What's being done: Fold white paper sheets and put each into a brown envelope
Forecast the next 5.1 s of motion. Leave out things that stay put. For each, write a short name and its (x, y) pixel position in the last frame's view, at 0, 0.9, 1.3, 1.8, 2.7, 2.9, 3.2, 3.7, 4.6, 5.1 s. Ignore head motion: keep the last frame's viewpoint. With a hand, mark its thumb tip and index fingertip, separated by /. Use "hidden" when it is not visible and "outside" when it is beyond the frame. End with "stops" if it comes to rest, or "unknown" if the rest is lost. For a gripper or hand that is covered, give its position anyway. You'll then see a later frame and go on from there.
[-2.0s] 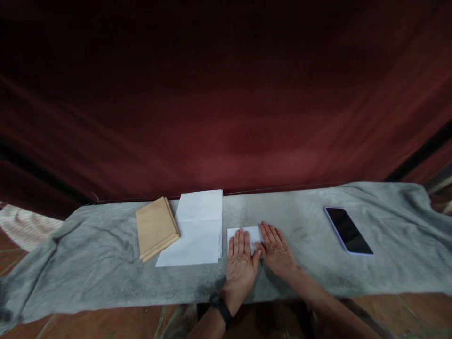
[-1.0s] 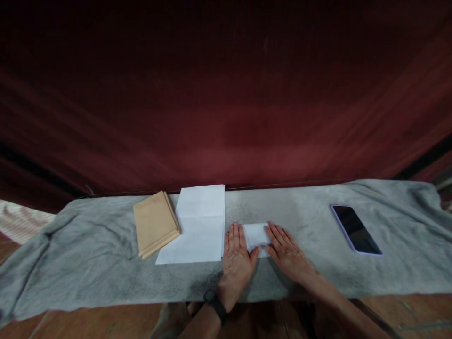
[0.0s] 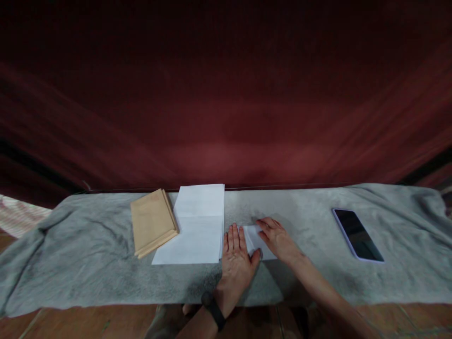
small folded white paper: (253, 242) (251, 230) (251, 244) stops
left hand: (254, 250)/(241, 229) (244, 245)/(243, 223) (262, 263)/(255, 239) (259, 260)/(254, 238) (260, 261)/(254, 238) (261, 261)/(254, 238) (259, 255)/(246, 233) (259, 254)/(244, 231) (265, 275)/(267, 250) (265, 288)/(262, 255)
right hand: (262, 233)/(254, 223) (267, 233)/(266, 236) (269, 256)/(261, 257) (265, 247)/(256, 239) (261, 252)/(258, 233) (263, 253)/(261, 233) (264, 254)/(265, 232) (271, 259)/(271, 236) (270, 270)/(266, 247) (270, 274)/(266, 248)

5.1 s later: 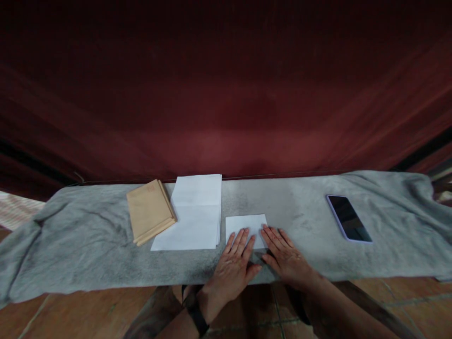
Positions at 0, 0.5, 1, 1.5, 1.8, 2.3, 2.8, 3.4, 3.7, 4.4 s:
left hand: (260, 269)/(257, 240) (255, 272)/(259, 244) (257, 257)/(250, 233) (267, 268)/(266, 242) (267, 276)/(269, 246) (258, 258)/(251, 230) (253, 240)/(242, 219) (257, 244)/(242, 219) (254, 250)/(251, 230) (235, 221)/(239, 218)
right hand: (265, 257)/(261, 233) (266, 269)/(260, 244) (275, 262)/(265, 242) (263, 243)/(257, 226) (263, 237)/(257, 221) (263, 243)/(258, 221) (265, 246)/(258, 221) (272, 240)/(261, 221) (276, 232)/(261, 221) (263, 226)/(263, 235)

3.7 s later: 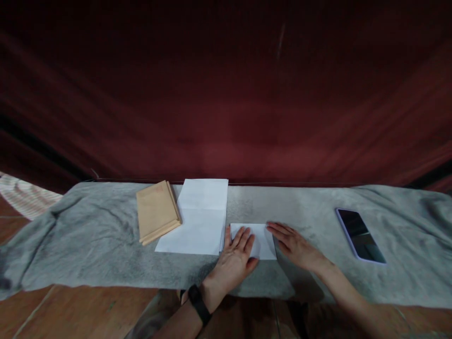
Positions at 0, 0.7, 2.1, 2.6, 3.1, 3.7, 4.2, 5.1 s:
left hand: (258, 260)/(255, 239) (240, 228)/(244, 225) (260, 247)/(251, 225) (261, 246)/(252, 225) (248, 242)/(245, 222) (258, 242)/(245, 222) (264, 247)/(252, 224) (258, 246)/(245, 224)
right hand: (281, 243)/(266, 230) (268, 235)/(268, 244) (264, 241)/(263, 248) (269, 235)/(270, 241) (255, 243)/(252, 226) (266, 249)/(260, 230) (268, 246)/(263, 230) (267, 243)/(264, 224)

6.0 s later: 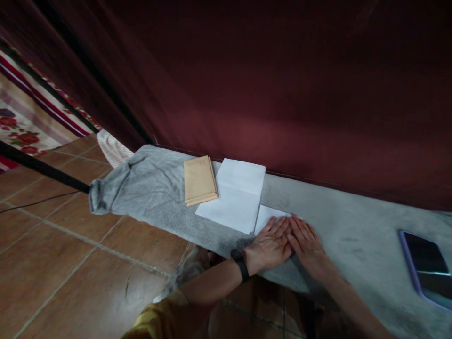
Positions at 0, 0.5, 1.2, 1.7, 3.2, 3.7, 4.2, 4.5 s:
small folded white paper: (278, 228) (281, 226) (280, 225) (279, 226) (294, 203) (278, 226) stops
left hand: (292, 247)/(293, 227) (283, 231)/(277, 210) (290, 235)/(278, 210) (277, 230)/(278, 211) (291, 242)/(305, 226) (293, 256)/(288, 228) (279, 233)/(281, 216) (274, 232)/(277, 214)
right hand: (293, 240)/(291, 221) (294, 238)/(295, 219) (309, 222)/(313, 203) (284, 235)/(282, 219) (317, 221)/(311, 216) (298, 249)/(289, 247) (287, 234)/(284, 220) (284, 236)/(283, 220)

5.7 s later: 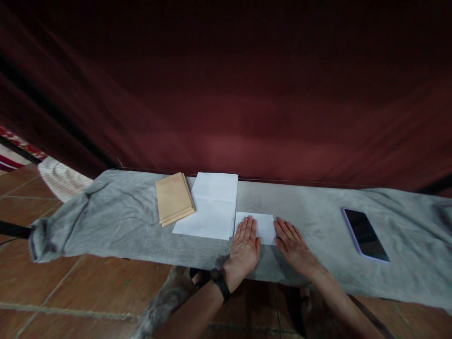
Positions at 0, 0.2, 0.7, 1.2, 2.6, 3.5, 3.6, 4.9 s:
left hand: (257, 239)/(256, 220) (259, 242)/(259, 223) (271, 258)/(269, 237) (274, 262)/(274, 245) (260, 234)/(253, 216) (269, 239)/(255, 217) (269, 240)/(255, 217) (271, 246)/(268, 227)
right hand: (278, 241)/(275, 223) (275, 240)/(273, 222) (269, 242)/(266, 224) (271, 235)/(268, 219) (266, 244)/(264, 225) (277, 242)/(270, 227) (278, 241)/(270, 227) unknown

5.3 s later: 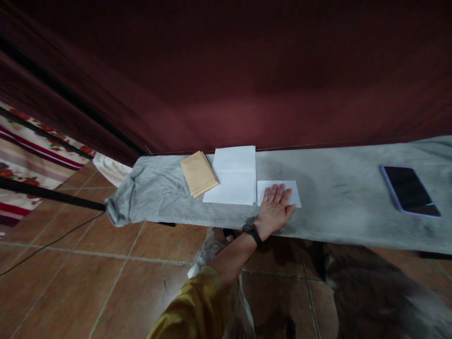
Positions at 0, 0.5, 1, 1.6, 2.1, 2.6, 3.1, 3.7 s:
left hand: (293, 208)/(289, 191) (293, 208)/(291, 192) (287, 204)/(280, 188) (277, 202)/(274, 187) (281, 200)/(277, 187) (277, 200)/(279, 183) (279, 198)/(276, 184) (278, 200)/(275, 185)

